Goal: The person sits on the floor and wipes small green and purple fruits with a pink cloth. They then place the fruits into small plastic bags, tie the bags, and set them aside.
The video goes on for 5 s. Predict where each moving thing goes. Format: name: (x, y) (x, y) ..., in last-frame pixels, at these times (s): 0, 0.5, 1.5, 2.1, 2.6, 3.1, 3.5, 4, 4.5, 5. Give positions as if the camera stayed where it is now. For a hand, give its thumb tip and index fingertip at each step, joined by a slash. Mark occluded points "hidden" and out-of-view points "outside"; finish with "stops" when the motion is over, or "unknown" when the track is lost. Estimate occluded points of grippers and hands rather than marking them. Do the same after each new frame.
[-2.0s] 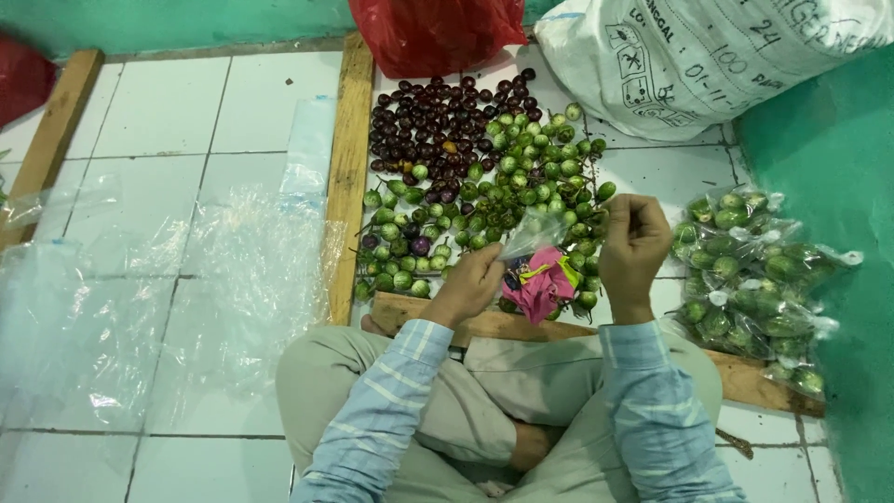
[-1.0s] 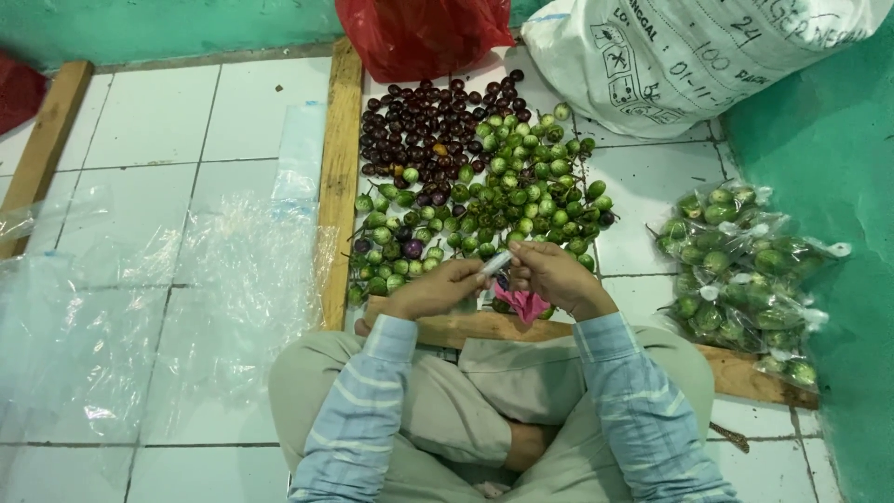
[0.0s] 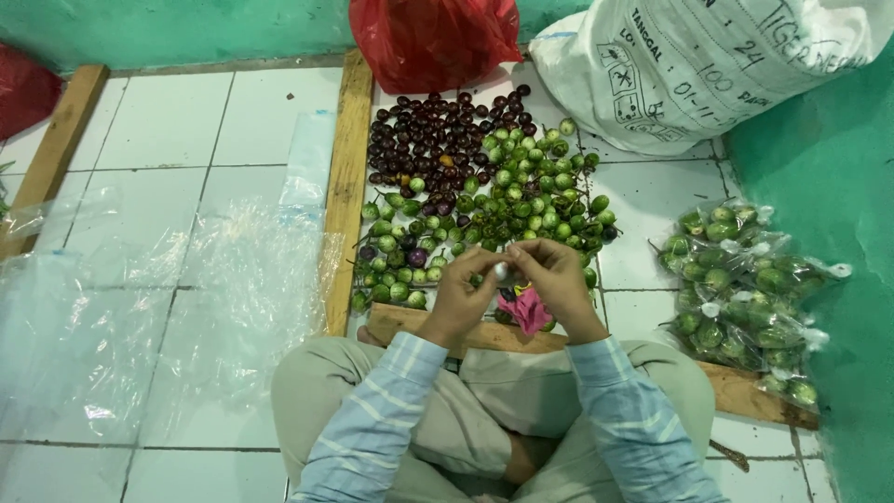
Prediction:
clear plastic bag of green fruits: (500, 279) (499, 277) (473, 284) (482, 276) (506, 267) (682, 263) (788, 277) (783, 270) stops
left hand: (503, 266)/(514, 260) (492, 268)/(499, 260) (481, 267)/(482, 261) (480, 253)/(478, 257) (495, 269)/(492, 260) (669, 282)/(644, 244) (783, 323)/(776, 280) (780, 327)/(789, 307) (559, 315)/(560, 301) (456, 322)/(444, 305)
right hand: (505, 250)/(504, 246) (491, 277)/(493, 255) (483, 274)/(486, 256) (473, 303)/(481, 255) (509, 277)/(519, 253) (682, 275)/(694, 272) (817, 302)/(860, 296) (832, 310)/(850, 298) (685, 284)/(693, 269) (522, 295)/(520, 276)

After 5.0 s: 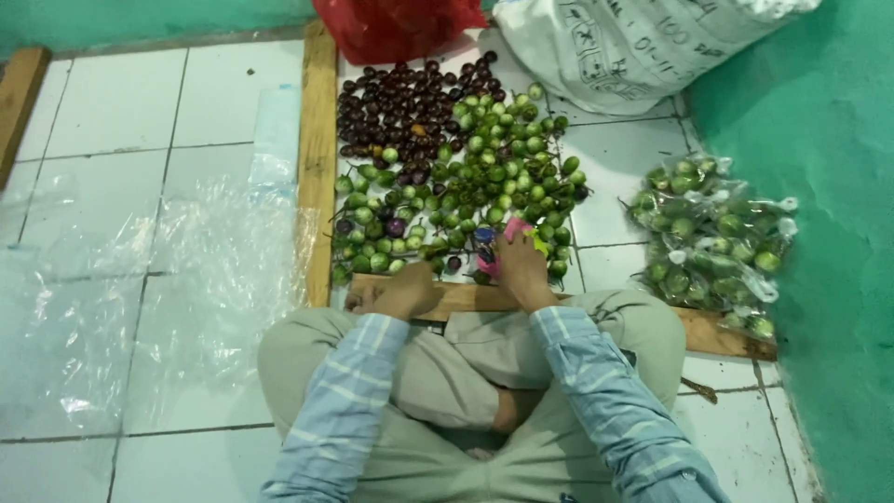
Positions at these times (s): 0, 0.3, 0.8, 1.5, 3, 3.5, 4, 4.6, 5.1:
pink cloth: (508, 245) (495, 253) (491, 263) (487, 260) (479, 281) (503, 272) (565, 223) (557, 223) (560, 215)
left hand: (443, 292)/(430, 278) (476, 258)/(457, 247) (476, 268)/(481, 263) (478, 248)/(476, 255) (475, 249)/(475, 255) (484, 260)/(489, 262) (461, 249)/(462, 251) (459, 215)/(451, 206) (479, 201)/(468, 193)
right hand: (506, 263)/(503, 244) (494, 257)/(497, 245) (492, 250)/(494, 254) (490, 258)/(521, 213) (463, 283)/(462, 268) (494, 260)/(491, 263) (561, 221)/(562, 216) (546, 225)/(555, 220) (554, 213)/(559, 208)

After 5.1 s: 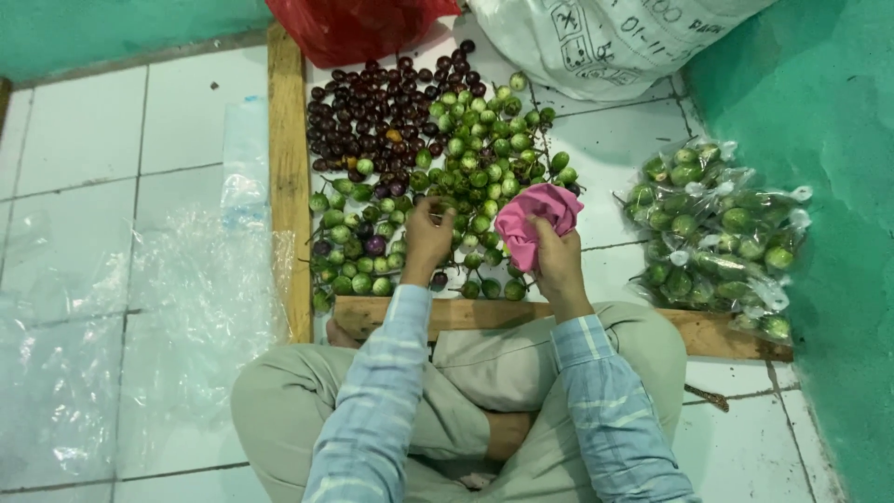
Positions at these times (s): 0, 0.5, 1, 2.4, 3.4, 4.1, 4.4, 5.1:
pink cloth: (536, 222) (473, 242) (497, 242) (475, 264) (447, 259) (463, 270) (470, 265) (464, 257)
small round green fruit: (437, 212) (458, 249) (465, 253) (459, 264) (446, 273) (451, 270) (461, 268) (450, 265)
left hand: (451, 210)/(441, 200) (478, 257)/(470, 244) (451, 244)/(461, 244) (464, 264)/(463, 248) (454, 262)/(456, 252) (457, 270)/(453, 256) (454, 259)/(460, 265) (447, 259)/(452, 254)
right hand: (529, 221)/(536, 214) (464, 233)/(469, 236) (500, 222)/(486, 236) (466, 254)/(466, 263) (435, 275)/(450, 260) (464, 251)/(462, 273) (473, 253)/(475, 276) (466, 259)/(469, 256)

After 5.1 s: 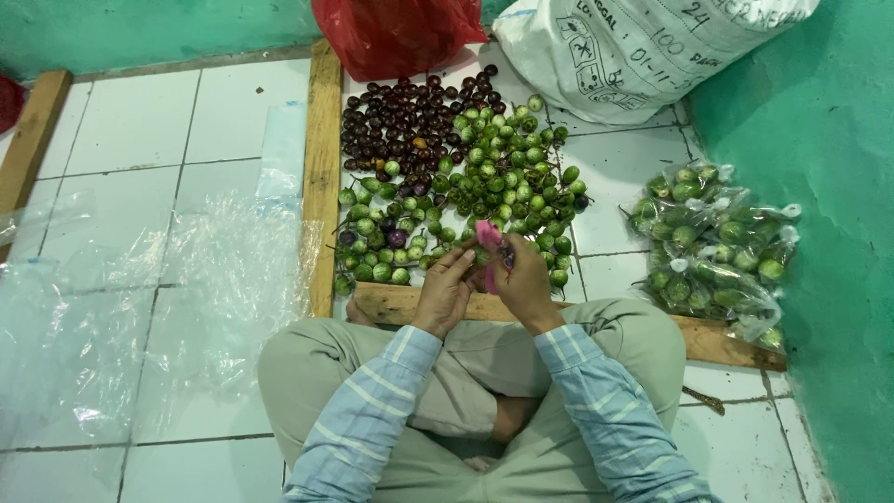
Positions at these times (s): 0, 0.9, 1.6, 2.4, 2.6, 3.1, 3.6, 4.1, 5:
pink cloth: (492, 247) (473, 269) (543, 236) (575, 223) (577, 218) (578, 211) (564, 212) (493, 244) (494, 249)
small round green fruit: (478, 256) (464, 271) hidden hidden hidden (451, 310) stops
small round green fruit: hidden hidden hidden hidden hidden (449, 237) (486, 221) (481, 249) (482, 254)
left hand: (475, 250)/(479, 247) (478, 267)/(478, 258) (454, 305)/(446, 311) (458, 275)/(438, 269) (472, 272)/(461, 263) (469, 255)/(456, 240) (484, 231)/(480, 212) (490, 265)/(490, 239) (493, 255)/(485, 248)
right hand: (494, 249)/(497, 246) (472, 266)/(478, 254) (561, 214)/(548, 230) (623, 204)/(594, 195) (631, 202)/(600, 196) (634, 191)/(597, 191) (618, 184)/(576, 183) (491, 235)/(492, 249) (494, 234)/(491, 256)

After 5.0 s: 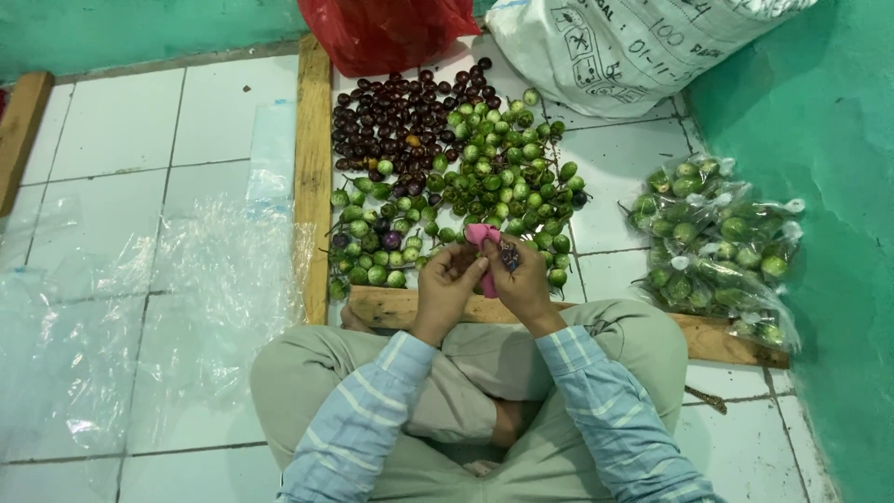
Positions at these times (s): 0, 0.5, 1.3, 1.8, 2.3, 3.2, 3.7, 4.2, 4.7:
pink cloth: (487, 251) (498, 249) (488, 255) (490, 253) (476, 264) (521, 248) (538, 237) (562, 226) (577, 212)
left hand: (486, 257)/(478, 249) (472, 254)/(470, 235) (472, 258)/(469, 237) (468, 249)/(473, 253) (475, 259)/(475, 256) (428, 298)/(424, 307) (437, 294)/(418, 299) (442, 259)/(428, 249) (444, 244)/(445, 234)
right hand: (487, 236)/(484, 258) (508, 215)/(475, 234) (485, 244)/(485, 231) (482, 244)/(482, 268) (475, 248)/(487, 268) (530, 225)/(523, 252) (550, 217)/(540, 239) (597, 196)/(572, 205) (624, 184)/(576, 187)

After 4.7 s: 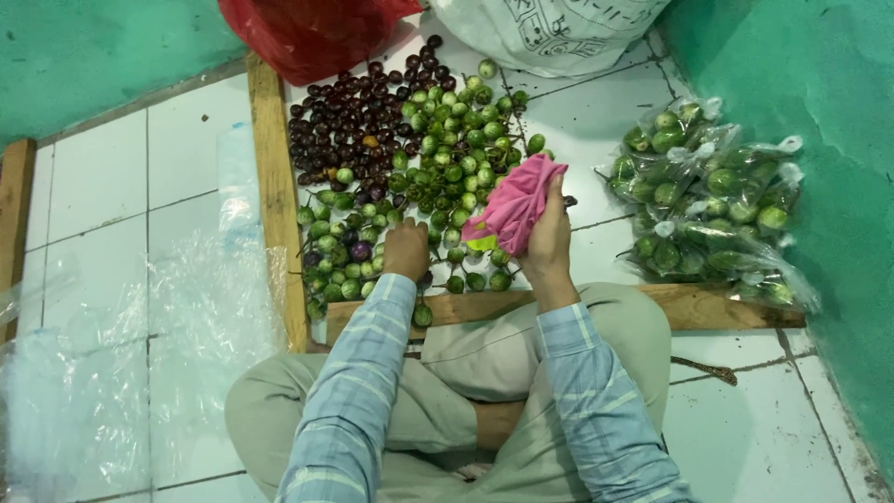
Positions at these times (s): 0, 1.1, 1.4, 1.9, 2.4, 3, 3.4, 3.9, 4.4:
pink cloth: (518, 204) (454, 228) (427, 239) (439, 262) (426, 305) (425, 317) (425, 269) (402, 253) (421, 255)
small round green fruit: hidden (400, 238) (407, 250) (427, 269) (429, 302) (440, 309) (424, 270) (414, 254) (431, 264)
left hand: (419, 244)/(419, 234) (402, 249)/(396, 222) (401, 238)/(409, 242) (429, 259)/(437, 275) (440, 294)/(441, 305) (447, 304)/(451, 301) (417, 258)/(435, 262) (411, 236)/(426, 238) (431, 266)/(447, 263)
right hand: (561, 167)/(517, 176) (453, 214)/(454, 212) (421, 242)/(426, 230) (438, 254)/(443, 271) (426, 314)/(426, 301) (410, 316)/(427, 302) (432, 251)/(431, 281) (398, 259)/(407, 243) (413, 254)/(430, 258)

